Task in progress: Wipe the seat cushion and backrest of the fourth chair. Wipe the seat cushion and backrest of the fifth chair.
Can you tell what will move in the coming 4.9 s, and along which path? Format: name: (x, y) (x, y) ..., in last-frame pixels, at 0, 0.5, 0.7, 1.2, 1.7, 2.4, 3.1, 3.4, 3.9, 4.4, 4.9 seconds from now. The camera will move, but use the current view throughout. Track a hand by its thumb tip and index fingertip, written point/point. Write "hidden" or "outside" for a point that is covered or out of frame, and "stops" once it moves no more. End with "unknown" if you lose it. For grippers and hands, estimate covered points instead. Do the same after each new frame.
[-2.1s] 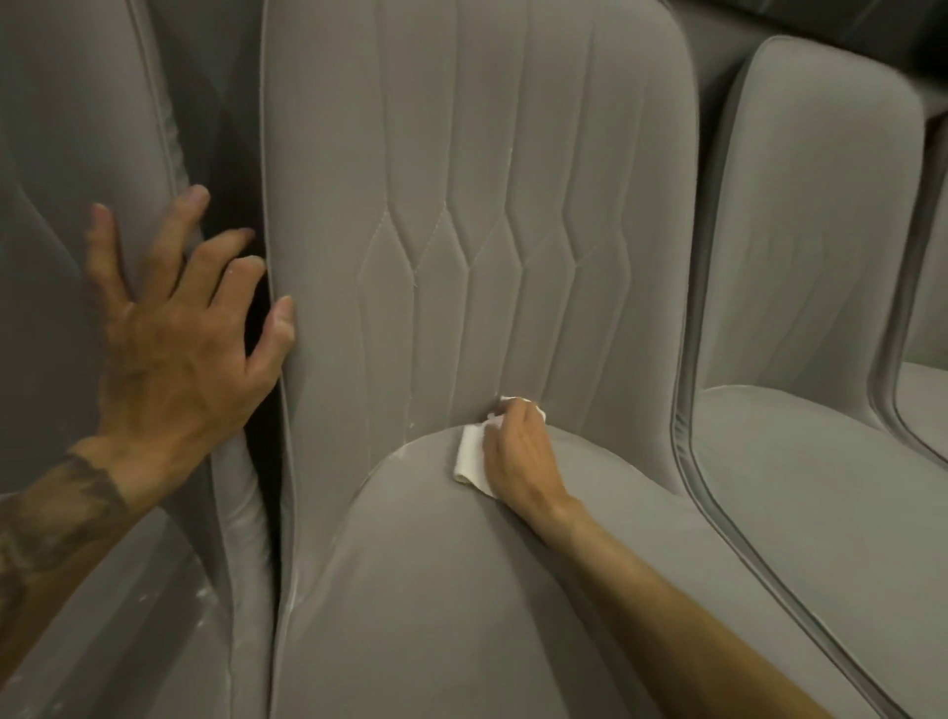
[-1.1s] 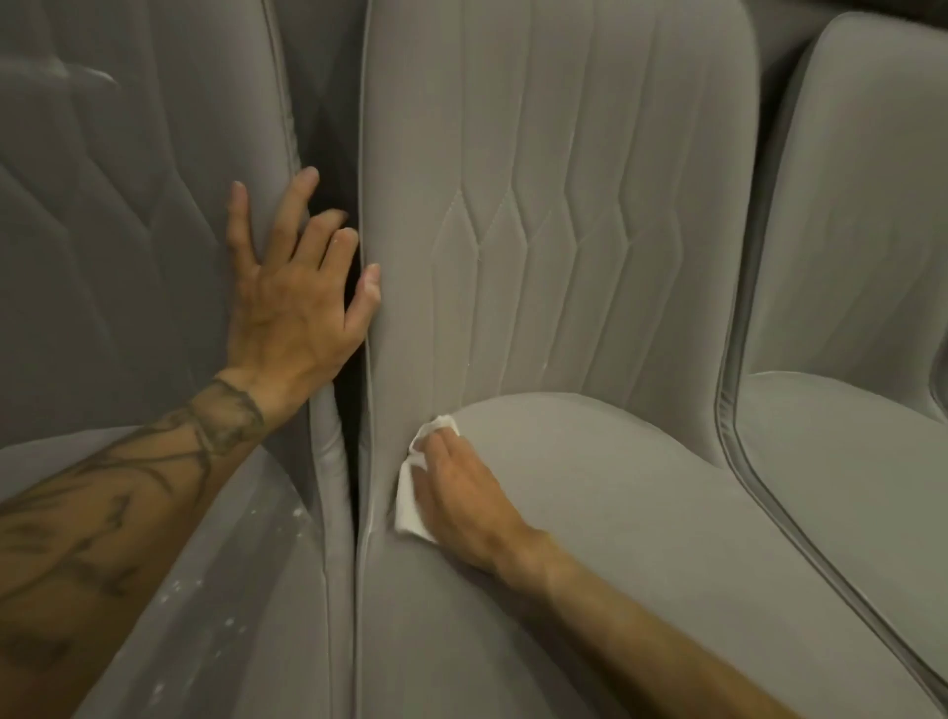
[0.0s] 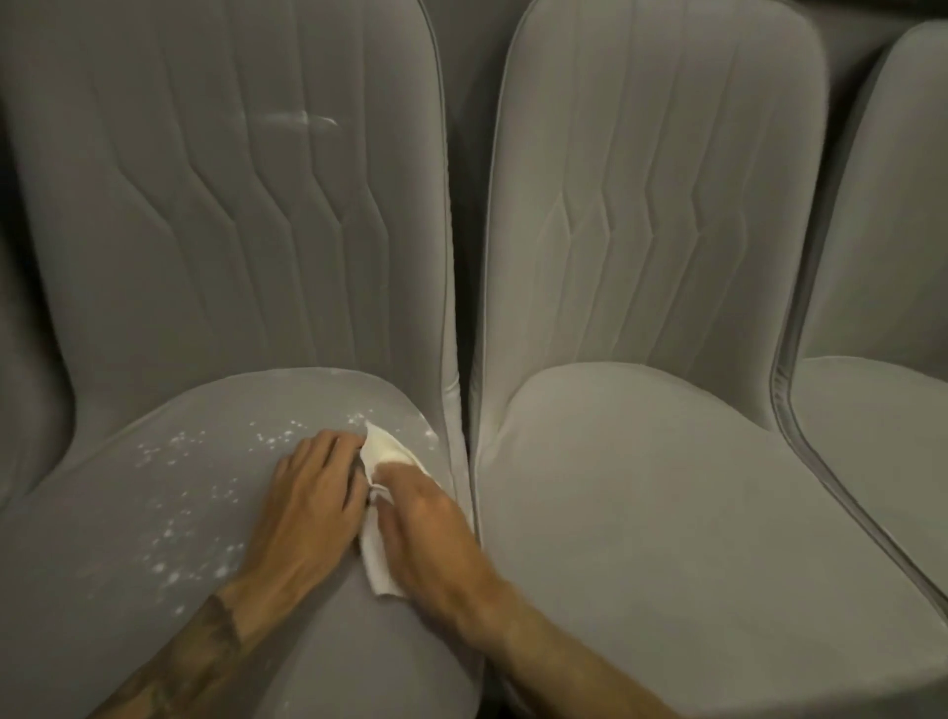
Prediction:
folded white cleaning cloth: (384, 497) (376, 464) (370, 438) (307, 456) (314, 455) (372, 437) (244, 464) (280, 426) (183, 474) (256, 495) (342, 489)
left hand: (356, 470)/(358, 456) (237, 528)/(239, 519) (143, 530)/(149, 517) (65, 508)/(100, 474) (71, 508)/(98, 481) (75, 505)/(107, 474) (72, 508)/(108, 475) (71, 505)/(109, 474) (72, 506)/(107, 473) (65, 509)/(101, 476) (60, 512)/(96, 478)
right hand: (383, 493)/(374, 494) (377, 453)/(375, 448) (375, 425)/(379, 417) (307, 449)/(321, 437) (315, 447)/(333, 439) (383, 424)/(388, 431) (246, 446)/(268, 445) (282, 412)/(300, 412) (183, 457)/(203, 458) (254, 477)/(274, 475) (342, 473)/(361, 475)

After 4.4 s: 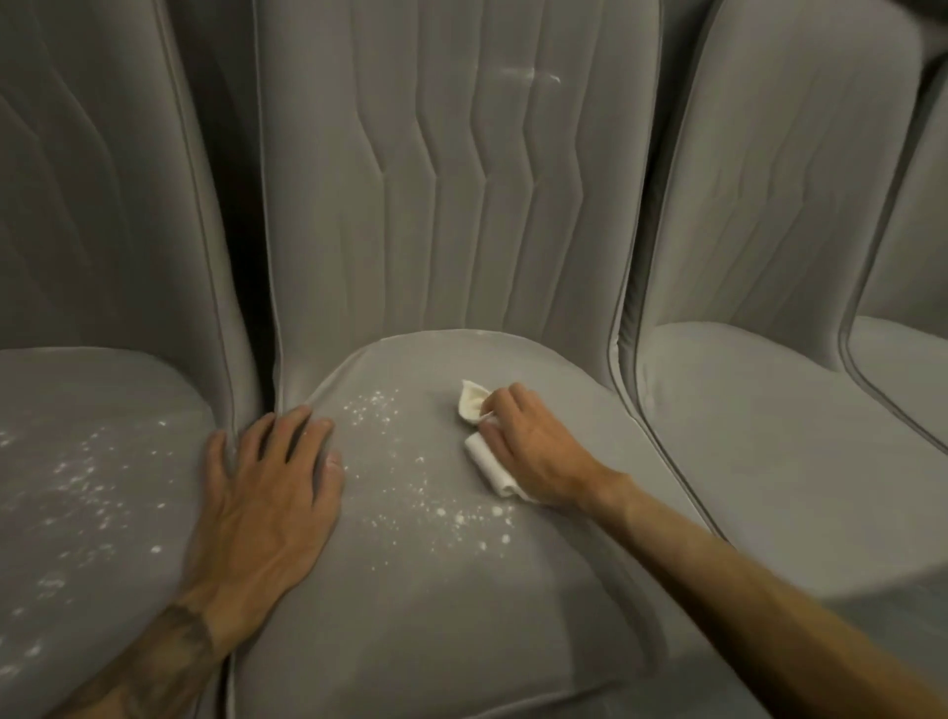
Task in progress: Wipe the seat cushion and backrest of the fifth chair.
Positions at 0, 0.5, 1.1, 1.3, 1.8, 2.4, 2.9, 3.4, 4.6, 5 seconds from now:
folded white cleaning cloth: (486, 439) (559, 430) (542, 466) (556, 490) (593, 504) (503, 564) (515, 481) (541, 399) (366, 400) (330, 418)
left hand: (327, 460)/(323, 431) (327, 462)/(324, 433) (327, 460)/(324, 431) (326, 461)/(325, 433) (326, 461)/(324, 433) (326, 463)/(326, 435) (326, 460)/(325, 432) (326, 457)/(325, 432) (318, 453)/(309, 421) (252, 482)/(248, 468)
right hand: (488, 422)/(495, 420) (564, 414)/(571, 416) (553, 456)/(559, 460) (563, 470)/(568, 468) (613, 495)/(615, 500) (514, 537)/(518, 538) (523, 458)/(529, 459) (551, 385)/(556, 392) (370, 378)/(378, 378) (330, 392)/(340, 390)

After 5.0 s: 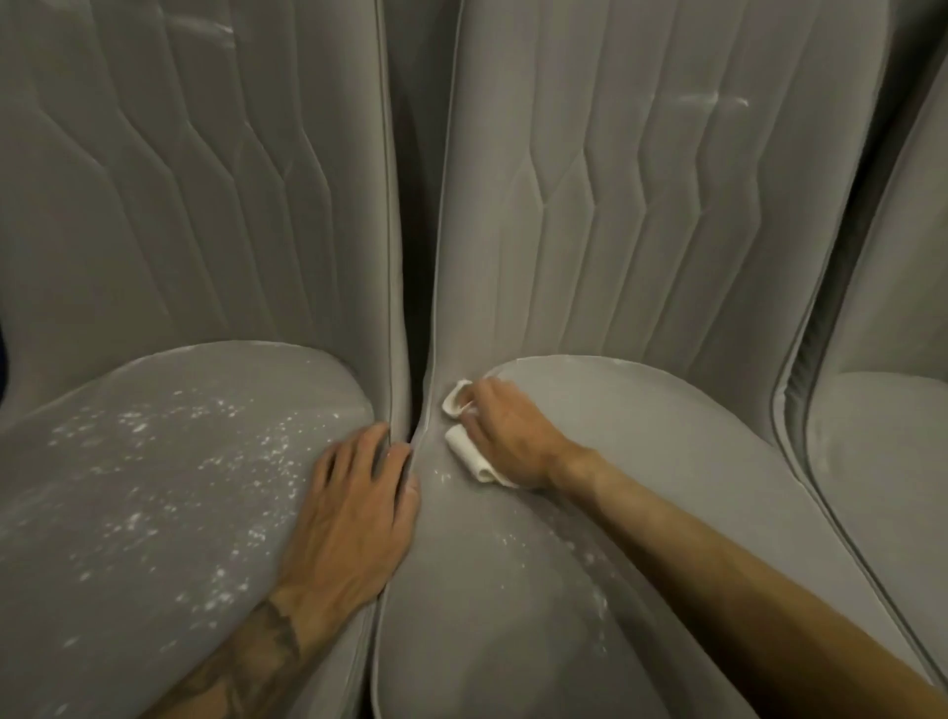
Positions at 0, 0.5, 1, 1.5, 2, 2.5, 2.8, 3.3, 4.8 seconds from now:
folded white cleaning cloth: (468, 433) (474, 413) (475, 441) (477, 507) (493, 552) (564, 554) (502, 611) (530, 630) (671, 647)
right hand: (471, 408)/(479, 408) (476, 386)/(485, 386) (481, 415)/(485, 407) (480, 475)/(475, 467) (492, 514)/(501, 511) (569, 516)/(579, 519) (516, 574)/(520, 581) (550, 589)/(556, 586) (698, 619)/(703, 630)

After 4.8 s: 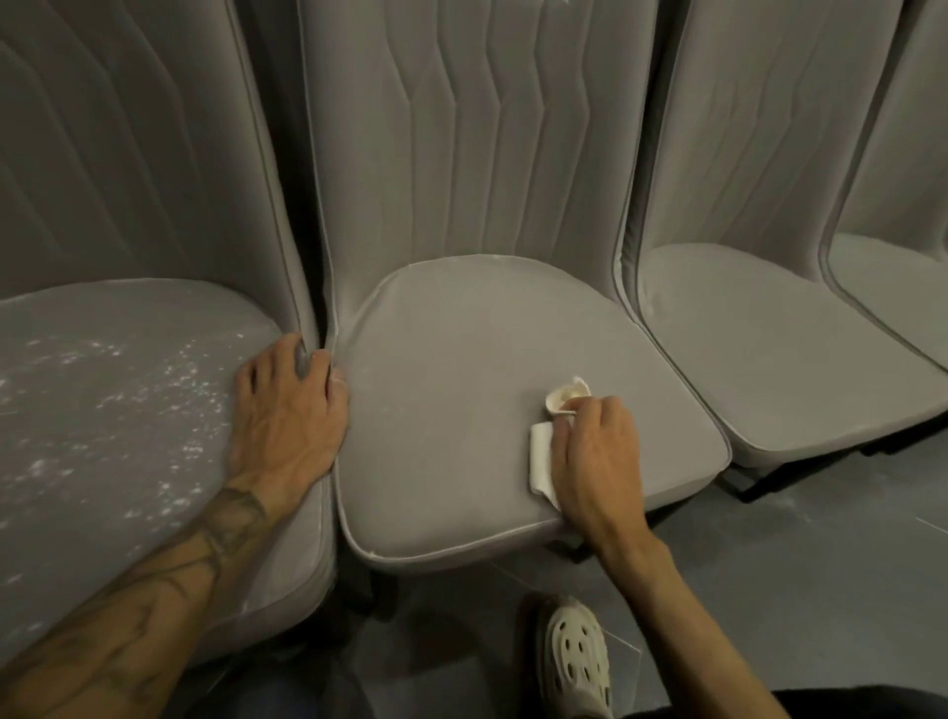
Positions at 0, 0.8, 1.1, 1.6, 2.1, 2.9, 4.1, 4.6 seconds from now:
folded white cleaning cloth: (555, 440) (416, 407) (360, 357) (351, 484) (364, 559) (514, 522) (476, 498) (622, 451)
left hand: (330, 376)/(315, 374) (316, 379)/(311, 368) (287, 411)/(283, 397) (298, 430)/(285, 394) (282, 424)/(279, 392) (290, 418)/(281, 396) (345, 414)/(326, 405) (386, 420)/(371, 412)
right hand: (571, 415)/(575, 423) (423, 388)/(431, 393) (361, 329)/(371, 329) (343, 457)/(351, 453) (339, 534)/(353, 523) (522, 499)/(524, 498) (492, 477)/(502, 481) (634, 440)/(647, 449)

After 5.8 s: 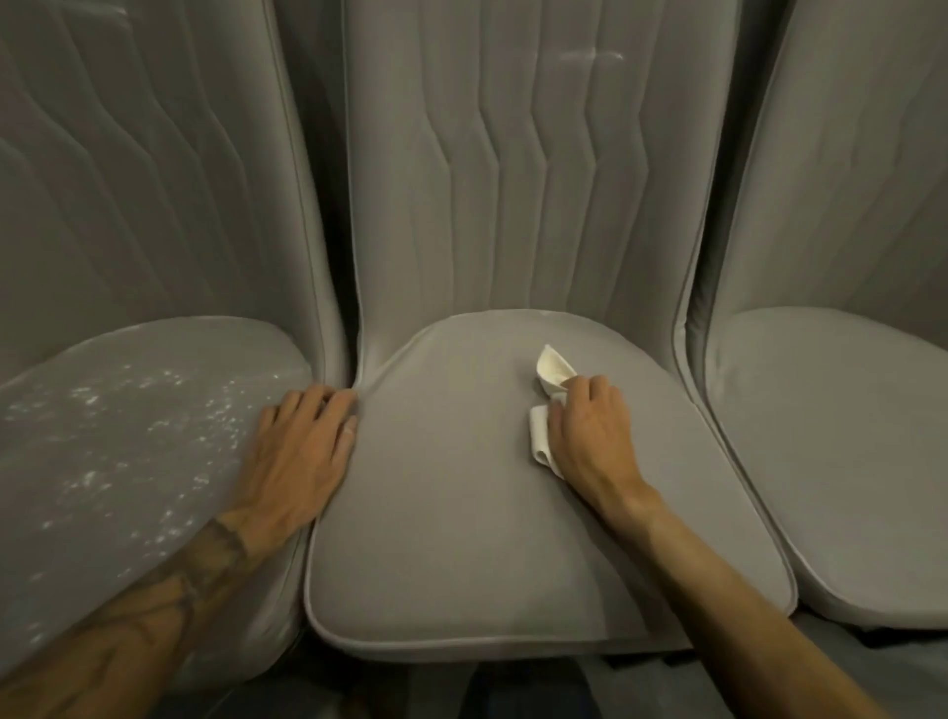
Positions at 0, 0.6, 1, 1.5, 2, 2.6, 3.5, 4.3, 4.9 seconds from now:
folded white cleaning cloth: (550, 411) (582, 335) (562, 332) (507, 320) (431, 339) (433, 340) (314, 442) (319, 409) (450, 277)
left hand: (347, 420)/(345, 408) (352, 410)/(349, 396) (352, 410)/(349, 396) (355, 410)/(354, 397) (351, 412)/(351, 398) (351, 411)/(352, 399) (307, 401)/(308, 399) (283, 397)/(290, 399) (375, 252)/(362, 207)
right hand: (571, 399)/(578, 399) (603, 336)/(602, 336) (590, 330)/(585, 325) (522, 321)/(520, 311) (440, 329)/(423, 328) (450, 327)/(443, 323) (311, 416)/(303, 412) (333, 379)/(324, 363) (461, 263)/(466, 259)

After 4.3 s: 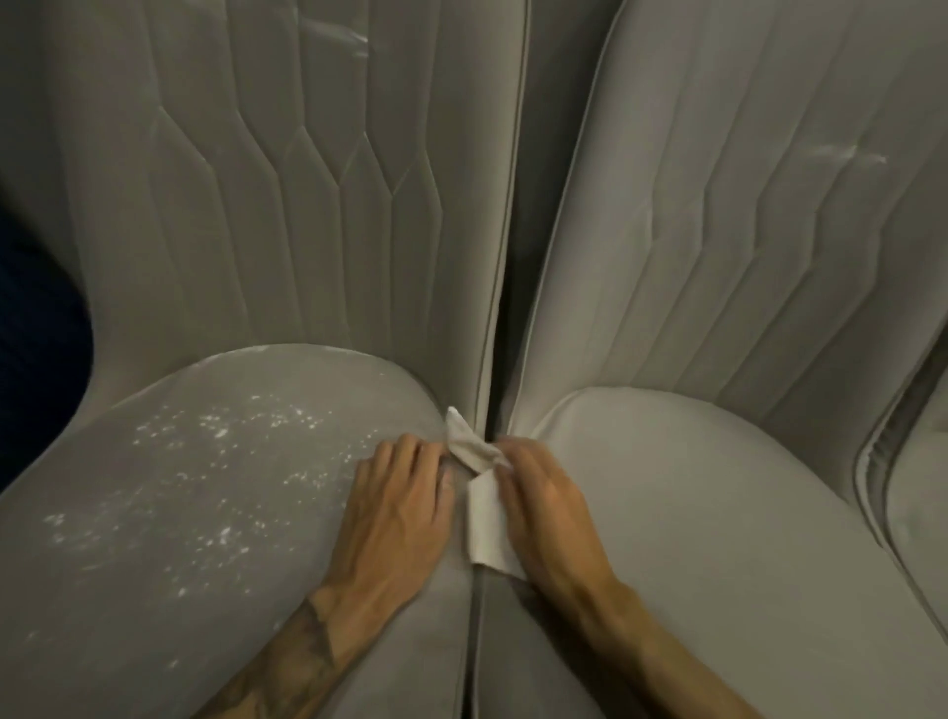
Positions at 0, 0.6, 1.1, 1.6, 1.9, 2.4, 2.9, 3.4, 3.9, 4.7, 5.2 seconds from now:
folded white cleaning cloth: (483, 497) (637, 364) (837, 194) (902, 150) outside (841, 224) (912, 144) outside (873, 206) (761, 389) (814, 208)
left hand: (439, 472)/(437, 470) (568, 328)/(562, 277) (602, 218)/(579, 156) (603, 214)/(580, 158) (606, 216)/(592, 152) stops
right hand: (503, 464)/(490, 441) (656, 353)/(656, 347) (848, 193)/(875, 164) (911, 144)/(938, 133) outside (854, 215)/(867, 209) (916, 131)/outside outside (884, 190)/(912, 188) (776, 385)/(762, 365) (821, 192)/(841, 192)

